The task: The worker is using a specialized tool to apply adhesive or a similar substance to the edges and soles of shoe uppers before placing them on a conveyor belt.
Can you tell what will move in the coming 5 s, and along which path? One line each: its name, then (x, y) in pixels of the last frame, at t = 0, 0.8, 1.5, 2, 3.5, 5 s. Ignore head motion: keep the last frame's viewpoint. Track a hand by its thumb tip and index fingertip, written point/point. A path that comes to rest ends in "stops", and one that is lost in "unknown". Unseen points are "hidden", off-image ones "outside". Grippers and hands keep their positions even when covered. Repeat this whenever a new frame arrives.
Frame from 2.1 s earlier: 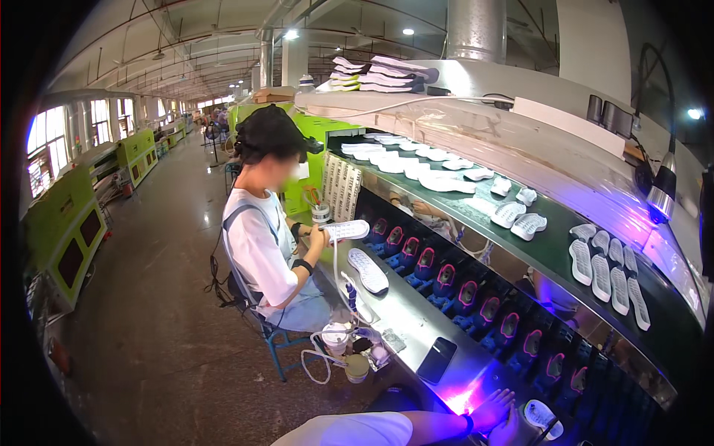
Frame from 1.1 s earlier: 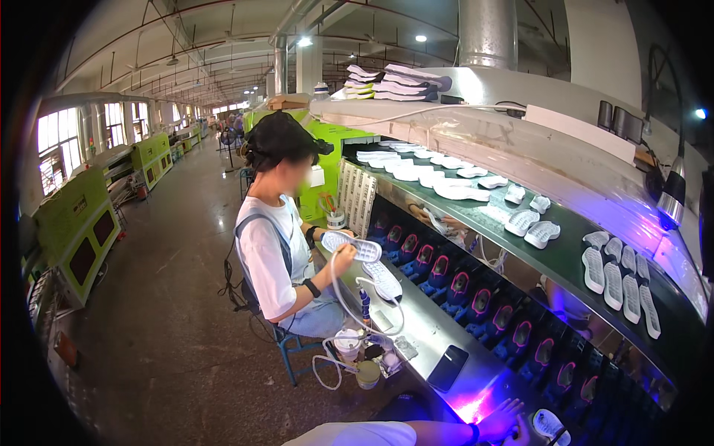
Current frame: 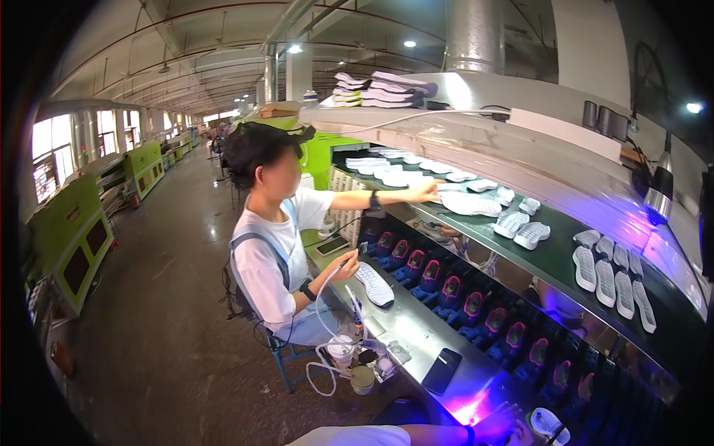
left hand: (510, 435)/(519, 424) (510, 431)/(513, 419) (509, 432)/(509, 428) (508, 433)/(509, 428) (501, 425)/(500, 423) (506, 427)/(502, 427)
right hand: (511, 432)/(516, 421) (513, 431)/(513, 426) (516, 433)/(518, 427) (515, 434)/(517, 428) (497, 429)/(504, 420) (496, 431)/(502, 424)

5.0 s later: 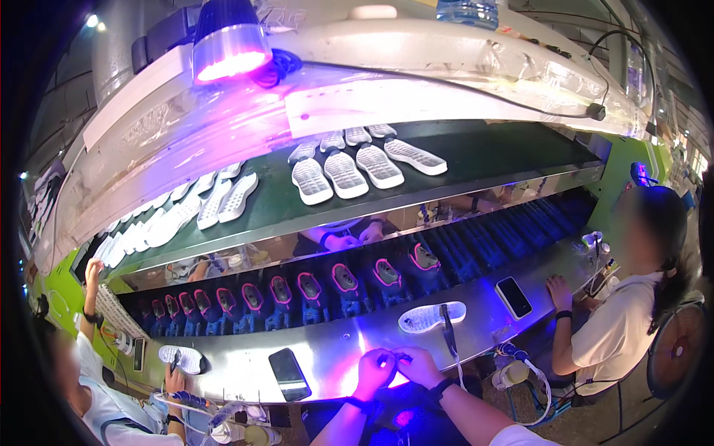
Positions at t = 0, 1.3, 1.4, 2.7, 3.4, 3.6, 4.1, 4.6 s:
left hand: (394, 356)/(392, 357) (403, 355)/(401, 355) (405, 355)/(403, 354) (413, 352)/(411, 352) (417, 351)/(417, 350) (418, 351)/(418, 350) (421, 349)/(420, 348) (424, 348)/(422, 346)
right hand: (393, 363)/(391, 353) (403, 359)/(401, 348) (405, 359)/(402, 349) (417, 351)/(413, 346) (420, 350)/(416, 345) (422, 349)/(418, 344) stops

